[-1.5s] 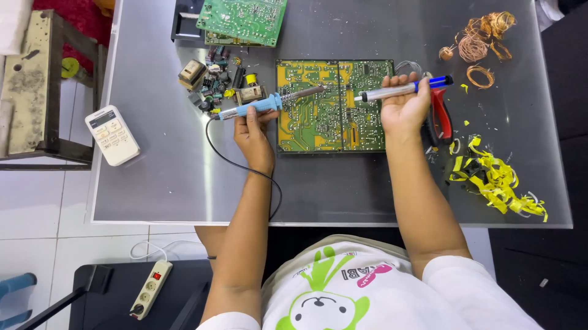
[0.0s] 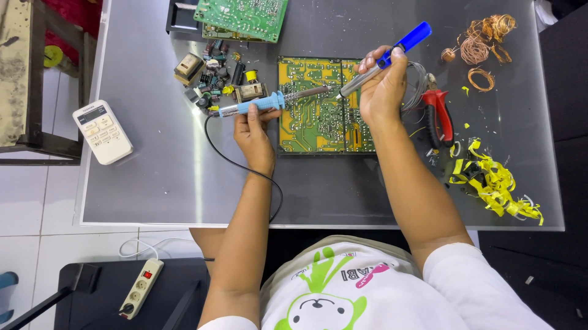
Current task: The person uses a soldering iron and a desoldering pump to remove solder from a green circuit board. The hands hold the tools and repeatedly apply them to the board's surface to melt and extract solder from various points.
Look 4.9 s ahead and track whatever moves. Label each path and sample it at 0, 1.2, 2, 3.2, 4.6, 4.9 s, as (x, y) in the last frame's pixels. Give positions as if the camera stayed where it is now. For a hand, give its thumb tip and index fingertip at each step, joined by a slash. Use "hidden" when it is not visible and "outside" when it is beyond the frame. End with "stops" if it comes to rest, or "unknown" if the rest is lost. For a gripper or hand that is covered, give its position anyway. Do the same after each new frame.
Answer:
blue and silver desoldering pump: (382, 63) (424, 94) (470, 35) (381, 53) (447, 42) (422, 45)
right hand: (395, 50)/(378, 57) (445, 81)/(433, 76) (525, 16)/(465, 34) (385, 42)/(365, 47) (482, 22)/(454, 33) (434, 30)/(422, 38)

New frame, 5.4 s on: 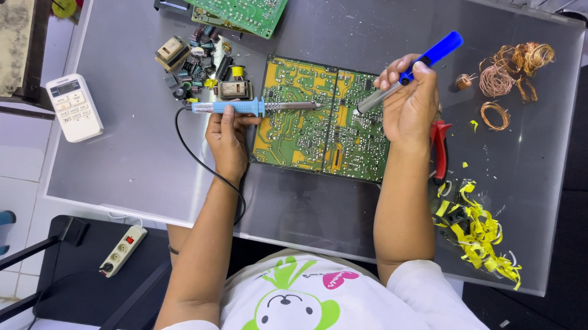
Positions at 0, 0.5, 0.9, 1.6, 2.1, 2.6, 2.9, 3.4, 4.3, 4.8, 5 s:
blue and silver desoldering pump: (405, 77) (391, 79) (383, 69) (480, 93) (450, 79) (425, 79) (421, 79) (404, 85) (468, 72) (454, 79) (450, 82)
right hand: (416, 66)/(402, 71) (396, 69)/(381, 73) (373, 74)/(369, 59) (553, 102)/(501, 94) (473, 64)/(463, 62) (438, 63)/(425, 67) (434, 63)/(418, 67) (411, 85)/(390, 79) (515, 80)/(476, 57) (529, 88)/(450, 84) (523, 83)/(446, 89)

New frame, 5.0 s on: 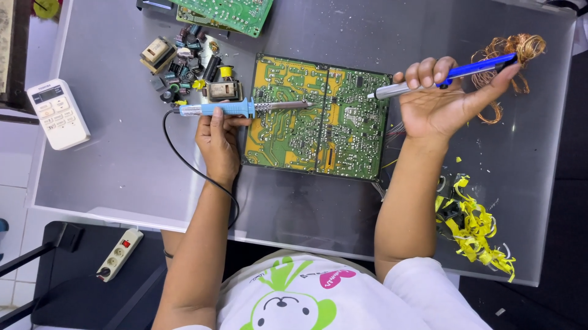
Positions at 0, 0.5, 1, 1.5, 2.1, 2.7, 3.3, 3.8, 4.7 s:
blue and silver desoldering pump: (441, 78) (428, 67) (412, 67) (392, 65) (479, 81) (442, 69) (412, 70) (408, 73) (387, 82)
right hand: (515, 78)/(437, 85) (451, 53)/(429, 54) (432, 53)/(408, 58) (387, 67)/(378, 56) (555, 103)/(485, 81) (467, 61)/(444, 60) (430, 60)/(404, 66) (424, 62)/(399, 67) (389, 89)/(371, 69)

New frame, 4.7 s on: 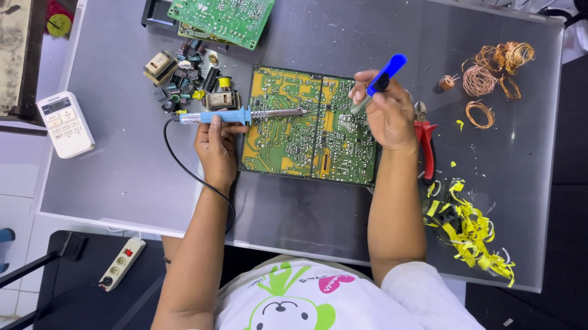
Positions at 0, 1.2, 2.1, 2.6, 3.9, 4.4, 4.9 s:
blue and silver desoldering pump: (377, 87) (439, 79) (389, 79) (383, 79) (391, 81) (374, 76) (350, 75)
right hand: (378, 93)/(361, 75) (472, 67)/(438, 75) (401, 69)/(381, 77) (385, 82)/(371, 72) (421, 68)/(394, 74) (380, 79)/(372, 60) (342, 77)/(346, 61)

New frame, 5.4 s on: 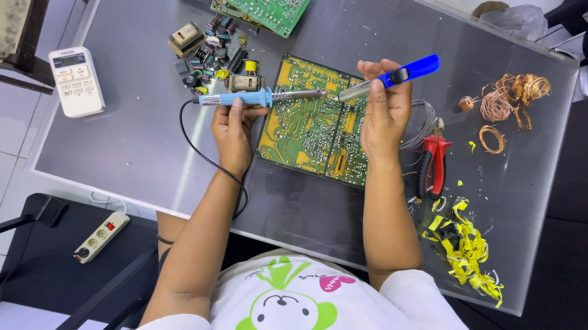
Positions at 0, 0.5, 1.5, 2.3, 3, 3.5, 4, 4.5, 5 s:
light blue soldering iron: (262, 97) (259, 97) (260, 96) (260, 96) (261, 99) (261, 110) stops
blue and silver desoldering pump: (386, 81) (377, 81) (461, 95) (374, 86) (400, 139) (385, 165) (397, 171) (406, 193) (430, 195)
left hand: (237, 101)/(243, 99) (234, 101)/(241, 99) (235, 100)/(241, 97) (236, 100)/(242, 100) (240, 100)/(243, 101) (240, 112)/(246, 115) (233, 118)/(242, 117) stops
right hand: (376, 82)/(383, 64) (366, 86)/(368, 70) (502, 94)/(464, 80) (375, 80)/(376, 74) (411, 136)/(417, 139) (394, 165)/(399, 163) (409, 173)/(411, 170) (430, 189)/(427, 190) (458, 192)/(450, 193)

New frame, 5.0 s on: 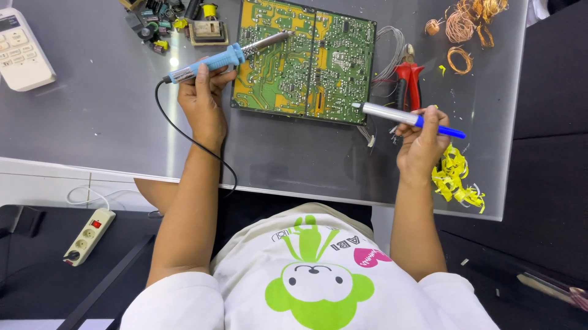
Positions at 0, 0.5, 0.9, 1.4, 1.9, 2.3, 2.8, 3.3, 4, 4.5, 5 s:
light blue soldering iron: (231, 56) (228, 52) (230, 54) (229, 53) (229, 52) (228, 51) (227, 51) (222, 49) (217, 46) (221, 45) (227, 48)
blue and silver desoldering pump: (409, 118) (401, 118) (381, 108) (387, 92) (390, 86) (381, 79) (376, 55) (360, 38) (336, 37) (343, 56) (353, 85)
left hand: (203, 65)/(209, 61) (201, 64)/(207, 61) (201, 66)/(209, 63) (199, 63)/(206, 64) (202, 62)/(207, 60) (200, 61)/(206, 56) (199, 61)/(205, 55) (196, 61)/(201, 53) (193, 63)/(195, 53) (195, 62)/(199, 52) (200, 61)/(205, 52)
right hand: (434, 108)/(428, 112) (425, 114)/(416, 118) (401, 100)/(397, 105) (407, 86)/(404, 89) (408, 82)/(406, 84) (398, 74)/(397, 76) (387, 51)/(388, 51) (365, 33)/(368, 31) (342, 32)/(345, 29) (348, 53)/(353, 49) (362, 83)/(365, 80)

